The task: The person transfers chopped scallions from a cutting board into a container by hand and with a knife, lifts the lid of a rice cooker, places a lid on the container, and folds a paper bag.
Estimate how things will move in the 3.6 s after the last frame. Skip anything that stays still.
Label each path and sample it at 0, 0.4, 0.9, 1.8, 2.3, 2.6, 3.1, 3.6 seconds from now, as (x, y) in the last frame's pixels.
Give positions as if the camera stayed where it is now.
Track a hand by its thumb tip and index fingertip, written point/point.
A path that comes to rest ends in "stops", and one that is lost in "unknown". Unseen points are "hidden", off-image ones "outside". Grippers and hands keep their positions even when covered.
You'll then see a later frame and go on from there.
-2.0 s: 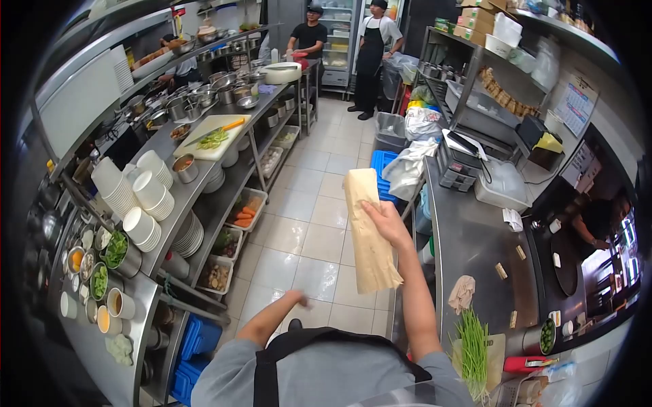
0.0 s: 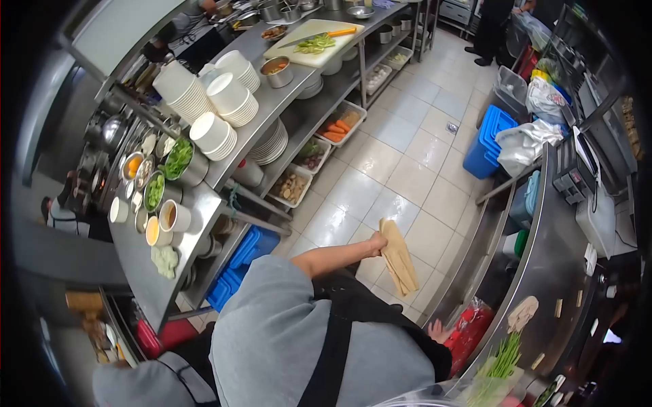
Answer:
brown paper bag: (397, 256) (410, 285) (409, 300) (396, 320) (409, 311) (406, 307) (461, 331) hidden
left hand: (389, 245)/(393, 237) (398, 277)/(399, 269) (400, 290)/(396, 287) (396, 304)/(396, 304) (411, 297)/(411, 298) (407, 295)/(407, 295) (466, 322)/(465, 322) (435, 307)/(430, 309)
right hand: (457, 327)/(445, 324) (459, 348)/(456, 339) (458, 342)/(457, 333) (455, 351)/(452, 342) (458, 348)/(445, 337) (456, 352)/(455, 342) (458, 375)/(457, 363) (446, 330)/(433, 321)

